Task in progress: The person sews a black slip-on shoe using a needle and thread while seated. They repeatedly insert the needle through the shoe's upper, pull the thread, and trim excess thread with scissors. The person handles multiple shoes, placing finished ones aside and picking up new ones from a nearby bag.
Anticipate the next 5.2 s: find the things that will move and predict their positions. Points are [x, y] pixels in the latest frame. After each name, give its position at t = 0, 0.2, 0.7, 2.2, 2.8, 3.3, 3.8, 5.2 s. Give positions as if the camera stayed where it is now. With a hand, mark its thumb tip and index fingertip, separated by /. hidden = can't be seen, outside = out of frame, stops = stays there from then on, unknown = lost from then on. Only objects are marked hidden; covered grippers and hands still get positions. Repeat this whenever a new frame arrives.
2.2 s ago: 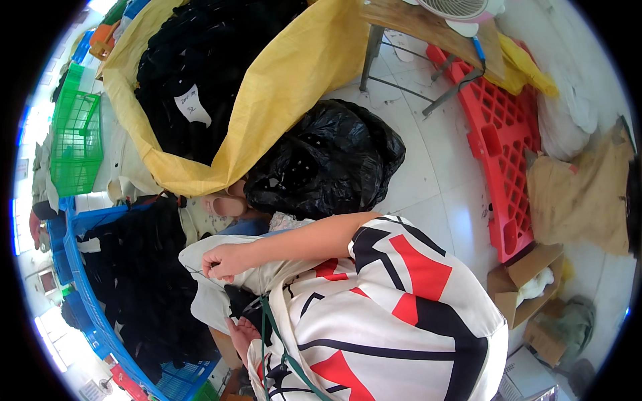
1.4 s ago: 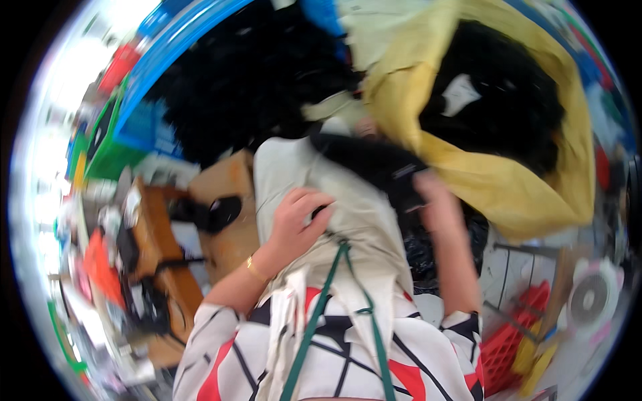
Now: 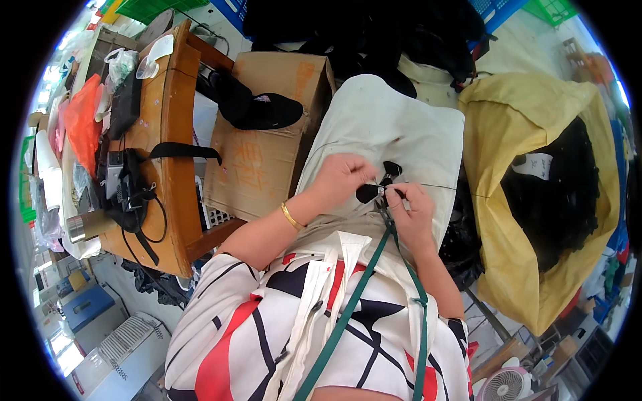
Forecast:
small black bow with silver center: [379, 191] [389, 189] [388, 187] [375, 222] [377, 212] [385, 200] [377, 173] [377, 230]
sewing needle with black thread: [395, 190] [403, 184] [401, 189] [383, 217] [388, 211] [395, 193] [392, 186] [383, 225]
left hand: [372, 172]/[370, 173] [344, 131]/[345, 137] [378, 183]/[379, 181] [370, 216]/[375, 214] [371, 202]/[372, 205] [377, 187]/[377, 197] [379, 178]/[385, 175] [371, 234]/[382, 222]
right hand: [392, 191]/[393, 187] [398, 187]/[397, 189] [390, 200]/[400, 190] [387, 224]/[387, 225] [389, 219]/[389, 217] [399, 194]/[390, 199] [403, 193]/[397, 186] [393, 229]/[387, 227]

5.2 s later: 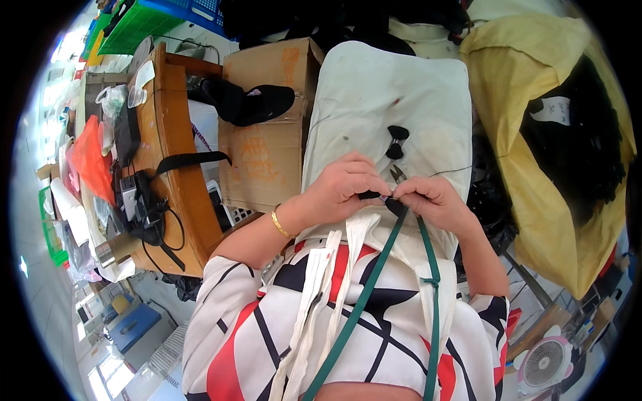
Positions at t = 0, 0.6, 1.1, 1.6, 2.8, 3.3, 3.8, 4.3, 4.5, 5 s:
black slip-on shoe: [222, 98] [222, 98] [222, 98] [222, 98] [222, 98] [219, 91] [270, 79] [349, 133] [356, 141] [358, 138]
small black bow with silver center: [385, 200] [387, 209] [385, 191] [385, 173] [390, 155] [400, 153] [398, 163] [419, 124] [405, 134] hidden
sewing needle with black thread: [391, 194] hidden hidden [402, 170] hidden hidden hidden hidden [407, 132] [387, 136]
left hand: [379, 206]/[387, 192] [383, 216]/[386, 205] [388, 202]/[391, 193] [383, 179]/[385, 171] [379, 157]/[377, 150] [240, 91]/[227, 98] [278, 55]/[272, 70] [354, 150]/[356, 140] [371, 159]/[373, 138] [363, 130]/[366, 137]
right hand: [402, 198]/[396, 196] [395, 205]/[390, 186] [394, 201]/[397, 197] [406, 185]/[409, 175] [425, 161]/[426, 148] [414, 159]/[416, 155] [402, 171]/[401, 165] [411, 133]/[410, 126] [398, 140]/[397, 138] [394, 147]/[391, 143]

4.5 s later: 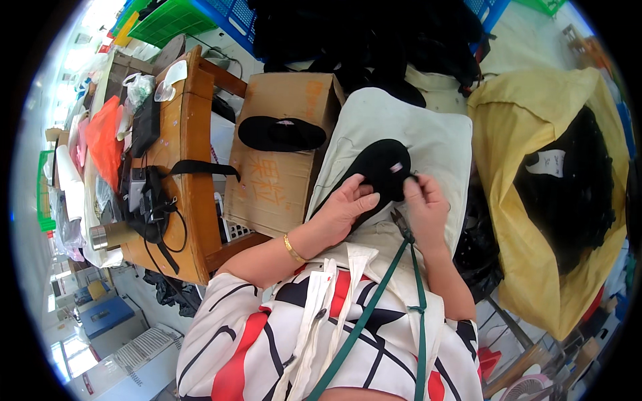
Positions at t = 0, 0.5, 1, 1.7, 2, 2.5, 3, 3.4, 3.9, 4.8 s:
black slip-on shoe: [368, 180] [369, 178] [370, 175] [373, 178] [371, 181] [371, 181] [368, 185] [361, 156] [406, 173] [401, 174]
small black bow with silver center: [410, 179] hidden hidden hidden hidden hidden [368, 189] [389, 190] [398, 178] [372, 182]
sewing needle with black thread: [412, 177] [394, 180] [386, 180] [387, 184] [389, 188] [389, 190] [386, 176] [411, 188] [518, 224] [533, 246]
left hand: [379, 198]/[382, 180] [374, 171]/[375, 178] [378, 176]/[377, 173] [382, 181]/[381, 174] [382, 182]/[383, 182] [380, 181]/[380, 184] [389, 190]/[391, 186] [391, 196]/[382, 191] [408, 189]/[405, 178] [384, 192]/[380, 184]
right hand: [403, 184]/[402, 182] [399, 190]/[396, 186] [396, 192]/[394, 186] [396, 195]/[394, 192] [394, 194]/[394, 192] [396, 197]/[396, 191] [398, 188]/[400, 183] [421, 171]/[419, 173] [532, 227]/[528, 233] [540, 246]/[539, 245]

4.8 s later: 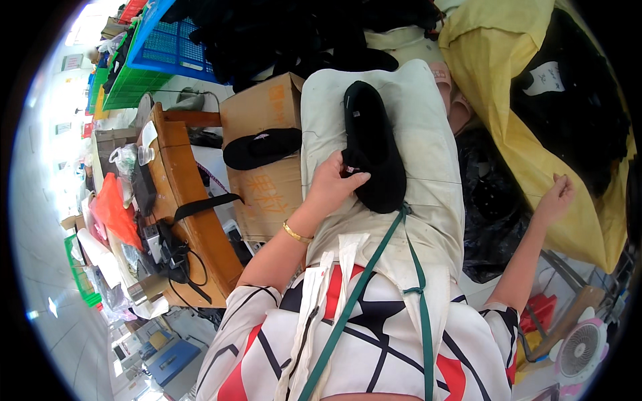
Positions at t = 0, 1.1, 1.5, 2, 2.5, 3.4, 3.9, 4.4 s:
small black bow with silver center: [350, 165] [373, 172] [373, 173] [372, 173] [383, 180] [381, 182] [382, 195] [384, 186]
sewing needle with black thread: [555, 177] [383, 173] [376, 174] [377, 175] [388, 184] [381, 182] [417, 174] [626, 195]
left hand: [365, 172]/[360, 165] [363, 168]/[372, 169] [362, 169]/[372, 169] [364, 170]/[372, 169] [379, 182]/[379, 180] [381, 188]/[381, 181] [381, 199]/[382, 191] [382, 190]/[382, 183]
right hand: [563, 176]/[561, 175] [397, 182]/[392, 177] [387, 183]/[380, 178] [388, 182]/[383, 178] [391, 187]/[391, 190] [390, 182]/[390, 175] [430, 162]/[424, 168] unknown

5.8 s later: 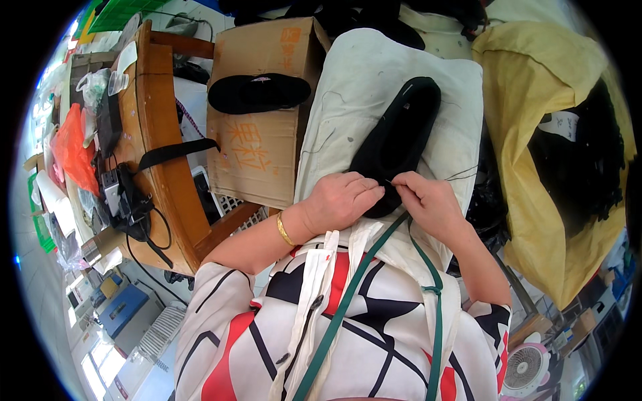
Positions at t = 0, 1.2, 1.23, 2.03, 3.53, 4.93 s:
small black bow with silver center: [386, 186] [381, 185] [381, 185] [382, 182] [375, 185] [374, 178]
sewing needle with black thread: [389, 182] [508, 123] [537, 123] [389, 185] [374, 168] [380, 159]
left hand: [372, 197]/[379, 191] [374, 189]/[380, 182] [374, 189]/[380, 182] [372, 186]/[372, 175] [368, 192]/[377, 180] [372, 179]/[373, 177]
right hand: [402, 190]/[399, 184] [536, 122]/[532, 130] [563, 126]/[561, 135] [400, 194]/[396, 188] [385, 180]/[383, 182] [400, 182]/[394, 171]

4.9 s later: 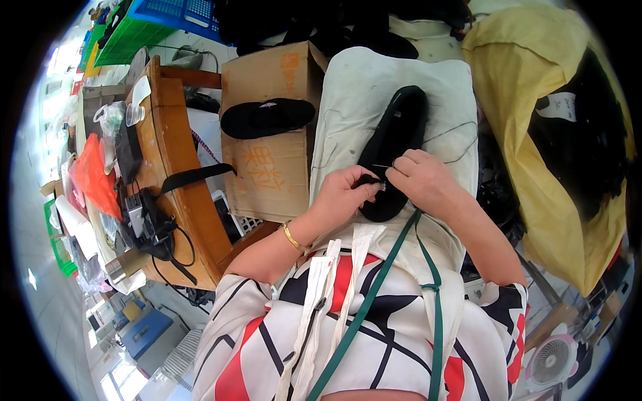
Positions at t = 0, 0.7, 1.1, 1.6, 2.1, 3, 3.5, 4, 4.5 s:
black slip-on shoe: [393, 148] [394, 148] [391, 148] [395, 137] [370, 144] [373, 143] [373, 143] [371, 144] [376, 138]
small black bow with silver center: [378, 184] [381, 186] [380, 182] [392, 176] [384, 159] [369, 127] [360, 120] hidden hidden
sewing needle with black thread: [381, 166] [388, 153] [385, 136] [413, 185] [462, 165] [371, 102] [390, 123] [362, 125] [370, 146]
left hand: [377, 186]/[378, 184] [377, 187]/[382, 182] [379, 181]/[376, 185] [368, 187]/[351, 179] [338, 89]/[338, 77] [363, 135]/[352, 131] [354, 122]/[346, 115] [360, 132]/[351, 116] [359, 129]/[357, 117]
right hand: [402, 186]/[395, 176] [397, 180]/[402, 174] [396, 157]/[395, 153] [430, 192]/[435, 191] [472, 172]/[477, 174] [376, 127]/[373, 118] [395, 141]/[404, 136] [388, 99]/[385, 115] [385, 158]/[381, 171]

